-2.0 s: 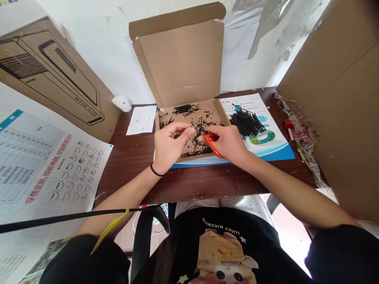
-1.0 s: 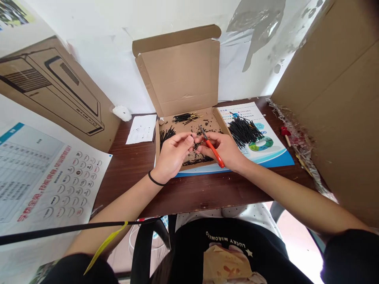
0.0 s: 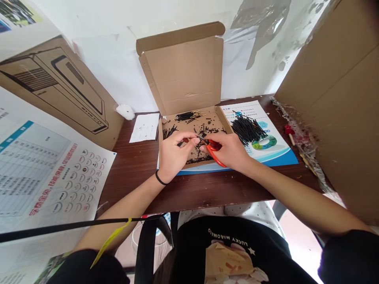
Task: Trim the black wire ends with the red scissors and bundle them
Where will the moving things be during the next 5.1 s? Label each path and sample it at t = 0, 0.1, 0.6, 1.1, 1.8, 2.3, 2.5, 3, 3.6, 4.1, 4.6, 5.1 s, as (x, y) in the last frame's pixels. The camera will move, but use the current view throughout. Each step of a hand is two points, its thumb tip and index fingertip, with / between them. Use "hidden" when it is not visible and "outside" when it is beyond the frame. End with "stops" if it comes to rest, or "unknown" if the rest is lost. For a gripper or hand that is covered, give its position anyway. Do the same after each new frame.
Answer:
red-handled scissors: (211, 148) (211, 148) (211, 147) (212, 147) (213, 146) (216, 141) (219, 141) (241, 127) (212, 141) (222, 132) (220, 133) (219, 137)
short black wire: (190, 140) (190, 140) (190, 139) (190, 141) (191, 140) (199, 138) (200, 135) hidden hidden hidden hidden hidden
left hand: (199, 139)/(198, 138) (199, 139)/(198, 138) (198, 139)/(200, 139) (199, 139)/(200, 139) (200, 139)/(199, 138) (202, 136)/(199, 136) (192, 128)/(196, 133) (190, 135)/(185, 150) (205, 139)/(202, 147) (199, 142)/(194, 148) (189, 137)/(186, 145) (180, 142)/(178, 150)
right hand: (199, 148)/(206, 149) (198, 148)/(207, 150) (199, 147)/(207, 149) (200, 145)/(213, 151) (200, 145)/(215, 152) (200, 150)/(202, 141) (201, 151)/(204, 140) (246, 126)/(243, 125) (213, 138)/(208, 139) (228, 128)/(222, 127) (223, 131)/(218, 128) (221, 133)/(217, 131)

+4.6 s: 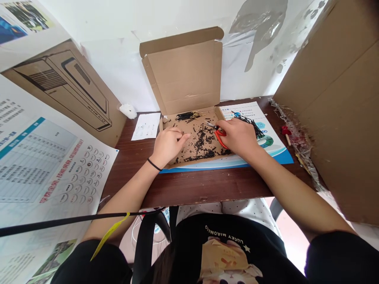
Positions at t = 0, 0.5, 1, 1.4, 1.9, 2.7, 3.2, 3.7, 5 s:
red-handled scissors: (218, 133) (217, 137) (216, 137) (208, 140) (216, 134) (213, 143) (207, 144) (207, 147) (209, 142)
short black wire: hidden hidden (182, 137) (194, 140) (195, 129) (187, 134) (187, 136) stops
left hand: (188, 136)/(185, 144) (179, 141)/(178, 148) (187, 138)/(187, 145) (198, 143)/(193, 149) (188, 122)/(191, 123) (189, 131)/(190, 135) (193, 134)/(195, 138) (196, 135)/(196, 140) (197, 133)/(198, 140)
right hand: (221, 131)/(216, 127) (219, 133)/(215, 130) (208, 134)/(207, 127) (197, 145)/(199, 141) (201, 134)/(204, 134) (198, 141)/(198, 134) (195, 143)/(200, 141) (196, 144)/(201, 143) (199, 140)/(206, 142)

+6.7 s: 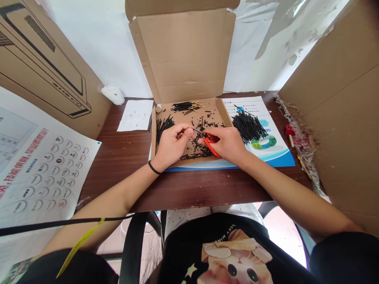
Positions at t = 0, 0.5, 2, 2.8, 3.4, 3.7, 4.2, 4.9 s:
short black wire: (188, 131) (188, 131) (191, 131) (192, 131) (192, 131) (193, 132) (190, 140) (189, 140)
right hand: (196, 139)/(204, 140) (197, 139)/(201, 135) (198, 139)/(205, 141) (197, 139)/(207, 142) (198, 139)/(206, 141) (199, 139)/(208, 143) (201, 138)/(212, 144) (198, 137)/(213, 144)

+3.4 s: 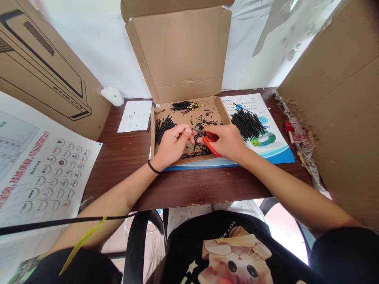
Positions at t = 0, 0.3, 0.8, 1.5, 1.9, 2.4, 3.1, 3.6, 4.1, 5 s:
short black wire: (190, 130) (191, 131) (189, 139) (187, 139) (186, 137) (189, 129) stops
left hand: (195, 127)/(195, 138) (196, 129)/(196, 139) (193, 124)/(191, 129) (196, 127)/(191, 130) (196, 128)/(192, 130) (194, 126)/(193, 130) (195, 128)/(195, 135) (196, 129)/(195, 137) (196, 128)/(196, 136) (195, 127)/(195, 134)
right hand: (197, 138)/(205, 140) (197, 138)/(206, 142) (200, 137)/(211, 142) (197, 136)/(212, 143) (196, 136)/(210, 142) (197, 136)/(207, 141) (196, 138)/(200, 134) (195, 140)/(202, 140) stops

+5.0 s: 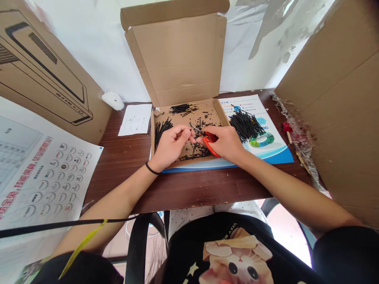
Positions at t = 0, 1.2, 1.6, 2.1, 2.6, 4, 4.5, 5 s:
left hand: (193, 129)/(194, 136) (192, 129)/(195, 139) (193, 130)/(194, 140) (194, 131)/(192, 133) (193, 129)/(194, 133) (200, 138)/(197, 138) (199, 135)/(196, 138) (192, 132)/(193, 134)
right hand: (196, 139)/(201, 139) (195, 141)/(202, 141) (195, 141)/(202, 143) (196, 137)/(200, 135) (193, 146)/(197, 133) (191, 150)/(197, 138) (191, 147)/(198, 138) (199, 139)/(201, 134)

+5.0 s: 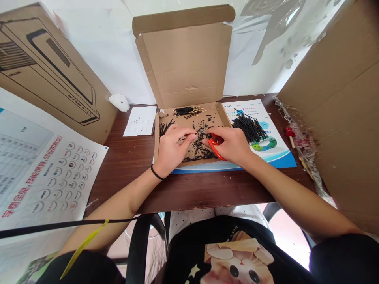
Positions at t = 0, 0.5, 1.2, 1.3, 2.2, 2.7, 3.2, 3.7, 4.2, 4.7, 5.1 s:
red-handled scissors: (212, 142) (211, 143) (211, 144) (211, 143) (212, 141) (217, 138) (219, 137) (215, 138) (214, 138) (247, 115) (240, 127)
short black wire: (189, 136) (189, 136) (190, 136) (190, 136) (197, 134) (202, 134) (202, 136) (199, 137) (199, 140) hidden hidden
left hand: (196, 134)/(197, 136) (195, 134)/(198, 135) (197, 136)/(199, 136) (197, 136)/(199, 136) (202, 135)/(199, 134) (189, 126)/(187, 146) (197, 136)/(192, 148) (202, 138)/(201, 138) (203, 138)/(205, 139) (183, 130)/(185, 133) (177, 139)/(174, 140)
right hand: (202, 141)/(205, 136) (199, 144)/(203, 139) (201, 141)/(205, 139) (201, 141)/(206, 139) (195, 150)/(201, 137) (200, 147)/(206, 136) (201, 146)/(206, 135) (198, 150)/(203, 136) (198, 150)/(203, 137) (239, 118)/(238, 111) (239, 125)/(238, 120)

